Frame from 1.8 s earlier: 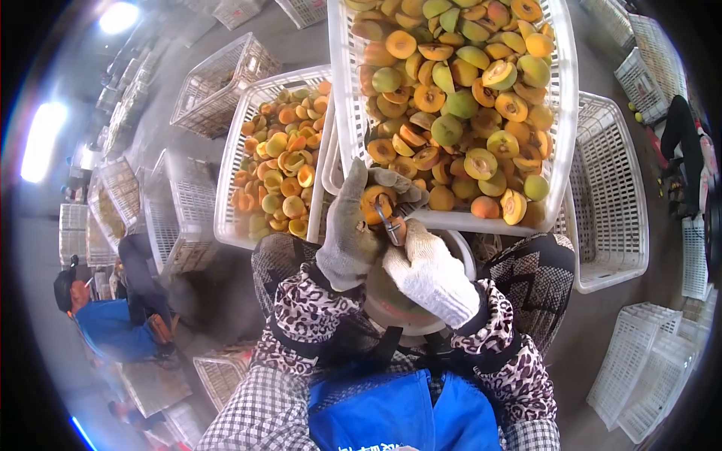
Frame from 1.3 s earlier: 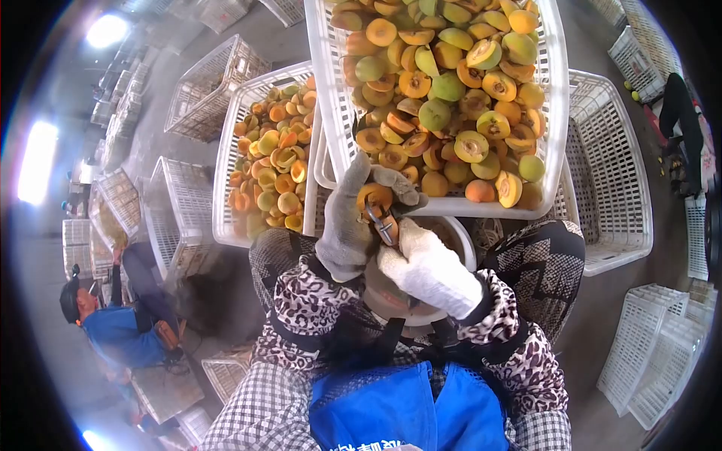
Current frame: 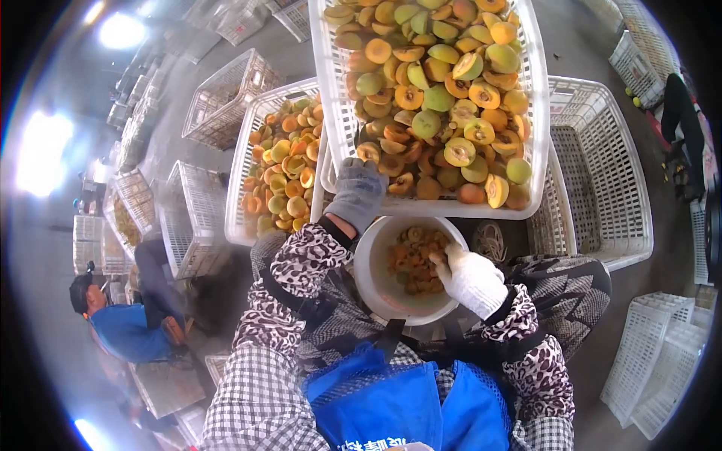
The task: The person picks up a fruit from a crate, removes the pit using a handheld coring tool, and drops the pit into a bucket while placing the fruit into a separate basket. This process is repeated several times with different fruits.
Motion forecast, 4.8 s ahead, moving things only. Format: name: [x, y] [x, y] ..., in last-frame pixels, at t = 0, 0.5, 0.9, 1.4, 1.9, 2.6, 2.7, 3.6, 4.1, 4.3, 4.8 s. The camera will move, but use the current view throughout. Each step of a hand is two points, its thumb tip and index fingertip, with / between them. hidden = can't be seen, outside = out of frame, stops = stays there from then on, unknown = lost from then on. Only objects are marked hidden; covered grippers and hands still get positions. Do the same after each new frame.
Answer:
wooden-handled coring tool: hidden [395, 219] [388, 218] [378, 217] [394, 227] [449, 270] [445, 265] [380, 196] [365, 199] [375, 210] [393, 226]
orange peach half: hidden [378, 191] [367, 201] [370, 201] [385, 206] hidden hidden hidden hidden hidden hidden
orange peach half: hidden hidden hidden hidden hidden hidden hidden [357, 182] [356, 187] [363, 192] [382, 202]
left hand: [375, 188]/[377, 176] [355, 160]/[385, 168] [349, 161]/[374, 179] [363, 165]/[379, 179] [386, 175]/[398, 190] [313, 155]/[305, 150] [345, 148]/[341, 135] [332, 148]/[365, 156] [332, 151]/[369, 167] [342, 153]/[374, 169] [367, 153]/[388, 185]
right hand: [443, 264]/[450, 259] [398, 237]/[407, 224] [394, 245]/[395, 232] [380, 223]/[376, 240] [402, 221]/[385, 243] [453, 279]/[458, 273] [458, 281]/[464, 273] [387, 225]/[384, 208] [367, 218]/[368, 234] [375, 218]/[379, 234] [406, 216]/[391, 239]

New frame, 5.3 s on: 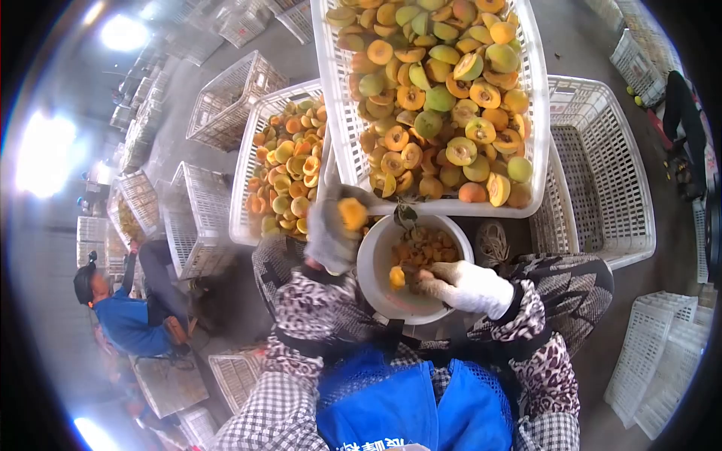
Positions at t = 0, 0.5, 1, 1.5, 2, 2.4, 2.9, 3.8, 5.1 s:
wooden-handled coring tool: [422, 276] [415, 245] [405, 208] [386, 212] [375, 214] [383, 227] [419, 272] [415, 214] [381, 211]
orange peach half: hidden hidden [373, 177] [365, 194] [368, 200] [378, 207] [335, 199] hidden hidden
orange peach half: hidden hidden hidden hidden hidden hidden hidden [354, 148] [363, 196]
left hand: [340, 179]/[351, 185] [396, 169]/[384, 157] [355, 155]/[378, 154] [343, 162]/[375, 170] [351, 166]/[374, 182] [371, 166]/[387, 189] [330, 168]/[344, 180] [349, 144]/[355, 131] [357, 172]/[373, 174]
right hand: [426, 286]/[434, 287] [453, 249]/[456, 251] [404, 225]/[408, 211] [386, 228]/[401, 218] [374, 224]/[380, 231] [393, 217]/[390, 246] [426, 282]/[428, 278] [417, 231]/[418, 223] [386, 232]/[399, 222]

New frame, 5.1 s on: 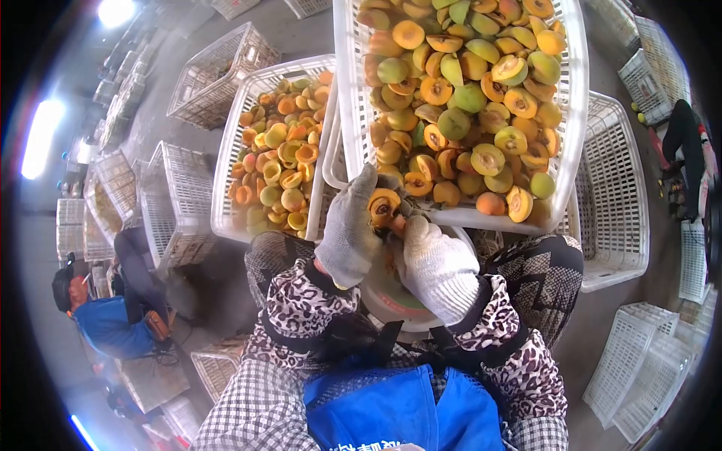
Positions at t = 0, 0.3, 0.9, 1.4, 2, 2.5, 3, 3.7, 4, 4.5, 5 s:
wooden-handled coring tool: [396, 222] [406, 226] [400, 244] [444, 282] [465, 231] [420, 228] [402, 236] [404, 241] [414, 286] [454, 274] [438, 256]
orange peach half: [382, 207] [398, 208] [395, 219] [288, 160] hidden hidden hidden hidden hidden hidden hidden
orange peach half: hidden hidden hidden hidden [423, 187] [413, 203] [391, 211] [405, 219] [345, 212] hidden hidden
left hand: [378, 179]/[394, 181] [403, 187]/[410, 179] [403, 167]/[407, 194] [334, 155]/[321, 144] [426, 172]/[422, 166] [395, 162]/[423, 180] [380, 171]/[404, 189] [406, 181]/[411, 203] [352, 175]/[361, 193] [389, 185]/[380, 176] [456, 211]/[454, 181]
right hand: [401, 246]/[416, 236] [404, 248]/[421, 241] [398, 262]/[391, 267] [438, 295]/[448, 285] [454, 258]/[470, 242] [421, 256]/[427, 247] [398, 257]/[411, 252] [406, 264]/[400, 273] [425, 307]/[425, 298] [455, 279]/[461, 267] [466, 204]/[456, 202]

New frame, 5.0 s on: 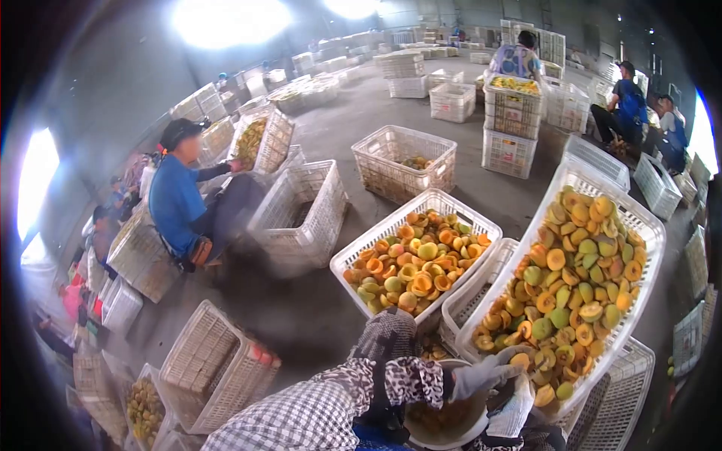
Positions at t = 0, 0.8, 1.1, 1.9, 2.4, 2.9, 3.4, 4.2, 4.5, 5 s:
wooden-handled coring tool: [484, 394] [489, 360] [490, 362] [471, 422] [528, 406] [513, 383] [497, 357] [484, 362] [479, 366] [479, 372]
orange peach half: [519, 362] [495, 340] [496, 344] hidden hidden hidden hidden hidden hidden hidden
orange peach half: hidden hidden hidden hidden hidden [526, 349] [497, 335] [497, 344] [498, 350] [496, 356]
left hand: [522, 368]/[528, 355] [496, 312]/[509, 329] [503, 317]/[507, 335] [480, 302]/[479, 286] [515, 359]/[521, 356] [526, 362]/[535, 335] [498, 312]/[512, 321] [507, 322]/[512, 341] [510, 333]/[510, 343] [503, 368]/[505, 365]
right hand: [523, 372]/[516, 369] [477, 372]/[488, 368] [480, 373]/[474, 377] [466, 425]/[469, 425] [517, 408]/[514, 407] [531, 369]/[526, 365] [488, 366]/[498, 365] [476, 374]/[483, 371] [471, 377]/[475, 375] [472, 388]/[465, 388]

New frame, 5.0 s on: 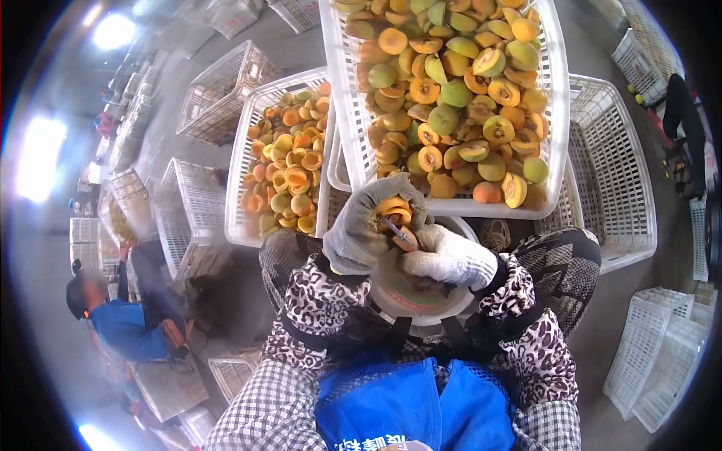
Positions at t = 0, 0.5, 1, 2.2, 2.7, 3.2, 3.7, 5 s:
wooden-handled coring tool: [403, 237] [454, 272] [482, 204] [405, 227] [409, 234] [434, 280] hidden [455, 278]
orange peach half: [394, 211] [298, 150] hidden hidden hidden hidden hidden hidden
orange peach half: hidden hidden hidden [392, 199] [405, 207] [308, 199] hidden hidden
left hand: [418, 220]/[420, 211] [329, 145]/[312, 139] [441, 178]/[425, 146] [383, 158]/[401, 179] [402, 166]/[417, 191] [320, 185]/[326, 181] [430, 142]/[403, 117] [333, 155]/[360, 148]
right hand: [407, 265]/[404, 267] [464, 286]/[469, 275] [472, 228]/[480, 210] [405, 250]/[409, 242] [406, 261]/[412, 266] [440, 303]/[445, 287] [463, 281]/[478, 264] [460, 287]/[465, 276]

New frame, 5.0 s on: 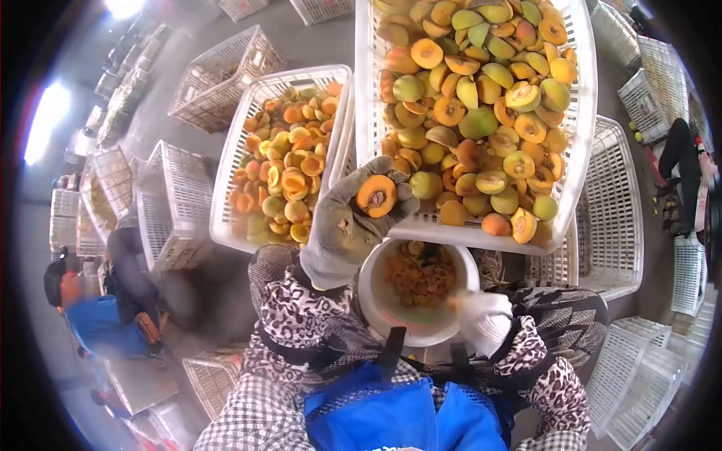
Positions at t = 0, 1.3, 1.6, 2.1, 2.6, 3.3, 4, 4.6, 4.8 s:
wooden-handled coring tool: [453, 302] [407, 252] [426, 302] [455, 298] [459, 302] [462, 192] [425, 227] [419, 232] [420, 235]
orange peach half: [377, 195] [401, 223] [379, 245] hidden hidden hidden hidden hidden hidden
orange peach half: hidden hidden hidden hidden hidden hidden [393, 190] [403, 209] [407, 211]
left hand: [357, 169]/[386, 165] [392, 178]/[414, 201] [382, 216]/[384, 216] [417, 110]/[418, 98] [421, 145]/[419, 131] [441, 208]/[444, 178] [368, 165]/[401, 155] [381, 176]/[415, 177] [384, 177]/[420, 180]
right hand: [457, 312]/[463, 301] [409, 282]/[410, 284] [433, 317]/[436, 302] [463, 312]/[470, 298] [465, 312]/[476, 295] [452, 211]/[453, 200] [420, 256]/[433, 246] [415, 256]/[419, 245] [413, 267]/[413, 264]

